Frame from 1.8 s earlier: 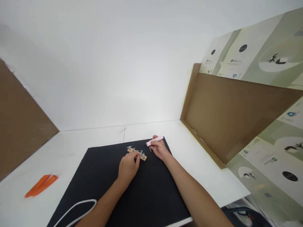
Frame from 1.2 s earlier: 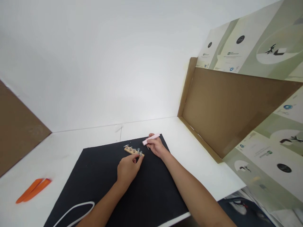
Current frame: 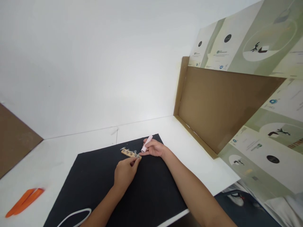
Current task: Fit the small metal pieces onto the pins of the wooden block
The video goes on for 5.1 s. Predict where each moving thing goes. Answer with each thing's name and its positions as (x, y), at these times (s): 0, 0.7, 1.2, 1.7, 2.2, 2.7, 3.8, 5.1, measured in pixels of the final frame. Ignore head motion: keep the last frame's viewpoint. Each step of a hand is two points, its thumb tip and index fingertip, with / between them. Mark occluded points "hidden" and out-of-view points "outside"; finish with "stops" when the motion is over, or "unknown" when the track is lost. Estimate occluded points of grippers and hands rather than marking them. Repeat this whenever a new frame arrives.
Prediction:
small metal piece with bluish tip: (139, 156) (139, 157) (140, 156) (135, 153) (134, 152) (136, 152) stops
left hand: (138, 158)/(139, 161) (139, 159)/(140, 159) (140, 157)/(140, 157) (137, 155)/(138, 156) (134, 154)/(137, 156) (135, 155)/(138, 156) stops
right hand: (145, 147)/(145, 142) (145, 150)/(144, 144) (145, 149)/(144, 144) (144, 142)/(144, 135) (143, 141)/(147, 131) (143, 145)/(146, 134) (143, 145)/(148, 137) (144, 148)/(147, 141)

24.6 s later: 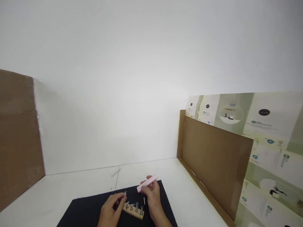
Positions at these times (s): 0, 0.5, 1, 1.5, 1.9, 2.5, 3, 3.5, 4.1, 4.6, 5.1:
pale pink pen-shaped tool: (147, 183) (143, 188) (143, 190) (143, 190) (143, 191) (145, 191) (145, 191) (145, 190) (145, 192) (144, 191) (143, 190)
small metal piece with bluish tip: (125, 194) (128, 197) (129, 197) (129, 197) stops
left hand: (126, 197)/(126, 195) (127, 200)/(129, 197) (127, 201)/(131, 196) (127, 201)/(131, 200) (127, 201)/(130, 200) (127, 201)/(131, 200) (127, 202)/(131, 200) (128, 202)/(132, 200) (127, 201)/(131, 199) (128, 202)/(132, 198) (128, 203)/(132, 201)
right hand: (142, 187)/(147, 178) (135, 194)/(142, 186) (136, 196)/(141, 188) (135, 194)/(141, 190) (135, 196)/(142, 190) (138, 196)/(144, 189) (138, 196)/(144, 189) (138, 194)/(144, 188) (137, 196)/(143, 190) (138, 195)/(143, 190) (137, 193)/(142, 189)

